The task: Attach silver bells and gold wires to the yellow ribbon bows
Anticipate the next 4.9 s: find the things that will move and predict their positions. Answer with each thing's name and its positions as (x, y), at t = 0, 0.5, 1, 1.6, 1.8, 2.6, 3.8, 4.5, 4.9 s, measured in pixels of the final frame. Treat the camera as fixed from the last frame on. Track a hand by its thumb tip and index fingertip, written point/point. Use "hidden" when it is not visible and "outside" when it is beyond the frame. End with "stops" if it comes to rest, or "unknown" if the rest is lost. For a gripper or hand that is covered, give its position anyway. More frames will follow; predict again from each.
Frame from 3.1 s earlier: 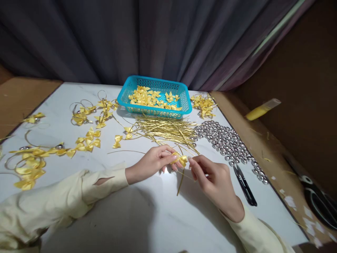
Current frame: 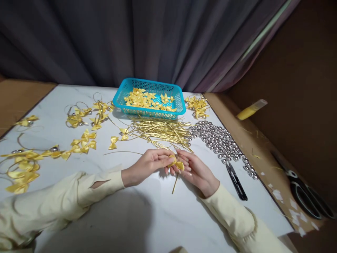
yellow ribbon bow: (177, 164) (176, 155) (173, 150) (173, 155) (174, 158) (175, 161) (176, 162) (174, 155) (175, 159)
silver bell on gold wire: hidden (161, 166) (157, 165) (161, 169) (161, 164) (171, 163) (173, 165) (172, 159) (173, 161)
left hand: (176, 158)/(179, 162) (172, 151)/(172, 154) (171, 148)/(170, 149) (174, 151)/(172, 155) (175, 153)/(172, 156) (174, 156)/(172, 158) (176, 157)/(173, 160) (172, 153)/(172, 156) (174, 157)/(171, 159)
right hand: (175, 150)/(184, 161) (190, 140)/(198, 154) (209, 131)/(215, 148) (208, 130)/(214, 142) (209, 129)/(214, 141) (210, 129)/(217, 139) (220, 126)/(218, 133) (176, 157)/(178, 168) (171, 162)/(176, 171)

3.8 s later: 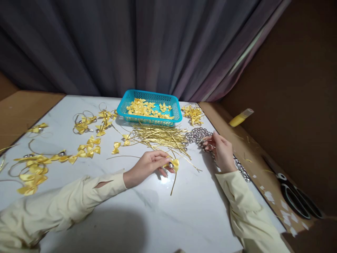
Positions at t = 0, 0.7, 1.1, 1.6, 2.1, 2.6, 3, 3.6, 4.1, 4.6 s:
yellow ribbon bow: (173, 164) (172, 158) (173, 161) (168, 163) (169, 160) (169, 162) (166, 161) stops
left hand: (173, 159)/(171, 163) (170, 156)/(170, 159) (171, 160)/(170, 162) (170, 158)/(170, 162) (170, 157)/(170, 161) (170, 157)/(168, 162) (169, 155)/(168, 159) stops
right hand: (212, 132)/(210, 138) (173, 159)/(175, 169) (169, 164)/(174, 172) (168, 166)/(173, 170) (166, 167)/(170, 162) (168, 165)/(173, 165) (171, 167)/(170, 161) (172, 168)/(168, 161) (171, 168)/(169, 162) (177, 152)/(175, 164)

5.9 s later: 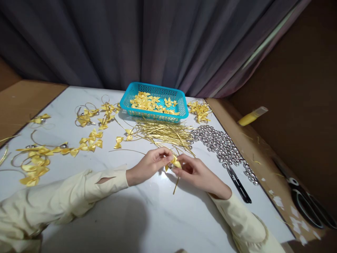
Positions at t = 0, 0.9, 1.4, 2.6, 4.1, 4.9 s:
yellow ribbon bow: (173, 162) (175, 166) (175, 168) (176, 167) (176, 156) (179, 161)
silver bell on gold wire: (171, 166) (172, 170) (175, 172) hidden hidden (177, 167)
left hand: (175, 156)/(173, 161) (177, 160)/(173, 165) (178, 164)/(176, 166) (180, 166)/(177, 160) (178, 163)/(174, 165) (178, 168)/(175, 169)
right hand: (173, 170)/(177, 169) (175, 167)/(181, 177) (180, 172)/(175, 176) (179, 161)/(184, 173) (182, 164)/(179, 171) (180, 162)/(189, 176)

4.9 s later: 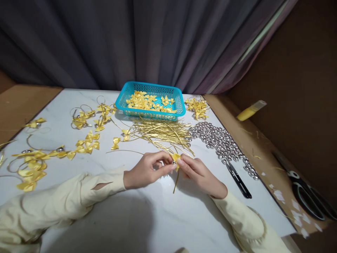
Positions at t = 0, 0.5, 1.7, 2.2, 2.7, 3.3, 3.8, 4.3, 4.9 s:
yellow ribbon bow: (176, 159) (176, 159) (174, 162) (174, 162) (176, 170) (179, 173) stops
silver bell on gold wire: (174, 166) (174, 166) (172, 165) (169, 168) (170, 172) (173, 173) (173, 171) (173, 174) (177, 177)
left hand: (175, 167)/(172, 168) (174, 174)/(170, 167) (175, 158)/(172, 165) (174, 155)/(172, 163) (176, 160)/(173, 168) (177, 164)/(176, 172) (177, 162)/(176, 171) (176, 162)/(176, 172) (177, 164)/(177, 174)
right hand: (177, 161)/(186, 174) (178, 161)/(187, 175) (177, 161)/(184, 175) (178, 166)/(179, 174) (177, 170)/(176, 180) stops

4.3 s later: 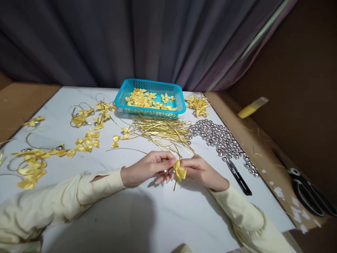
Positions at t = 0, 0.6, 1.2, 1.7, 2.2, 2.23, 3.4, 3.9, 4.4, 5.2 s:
yellow ribbon bow: (180, 171) (180, 170) (173, 175) (178, 171) (179, 170) (179, 170) (184, 174) (185, 175) (185, 177) (184, 173)
silver bell on gold wire: (173, 171) (177, 175) (176, 174) (175, 173) (173, 175) (173, 175) (180, 181) (180, 180) (182, 185) (180, 178)
left hand: (176, 160)/(176, 170) (177, 161)/(177, 172) (182, 185)/(174, 180) (176, 164)/(171, 176) (178, 166)/(170, 180) (178, 166)/(170, 180) (178, 175)/(179, 187) (178, 172)/(179, 182) (178, 178)/(176, 190) (178, 170)/(177, 180)
right hand: (177, 169)/(176, 179) (177, 169)/(176, 179) (177, 172)/(185, 183) (178, 165)/(182, 178) (174, 179)/(166, 184) (174, 179)/(166, 184) (183, 183)/(189, 184) (188, 181)/(190, 183) (185, 187)/(190, 189) (197, 165)/(193, 156)

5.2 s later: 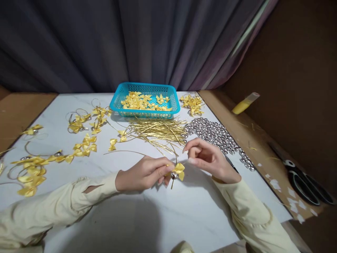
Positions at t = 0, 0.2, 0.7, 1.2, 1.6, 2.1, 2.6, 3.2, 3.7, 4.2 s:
yellow ribbon bow: (178, 171) (173, 161) (171, 160) (171, 161) (170, 157) (169, 160) (169, 158) (166, 150) (166, 150) (167, 154)
silver bell on gold wire: (174, 176) (170, 166) (167, 164) (168, 166) (168, 163) (172, 164) (177, 167) (200, 168) (187, 193) (177, 166)
left hand: (171, 168)/(172, 177) (167, 160)/(167, 170) (164, 158)/(166, 166) (163, 160)/(166, 167) (163, 159)/(164, 167) (163, 163)/(167, 169) (163, 162)/(167, 163) (161, 154)/(161, 161) (159, 152)/(161, 160) (165, 150)/(166, 161)
right hand: (189, 162)/(185, 154) (190, 151)/(189, 146) (182, 150)/(182, 148) (186, 149)/(184, 147) (169, 167)/(176, 169) (168, 166)/(177, 172) (172, 170)/(181, 176) (196, 174)/(203, 174) (185, 199)/(193, 199) (174, 163)/(179, 162)

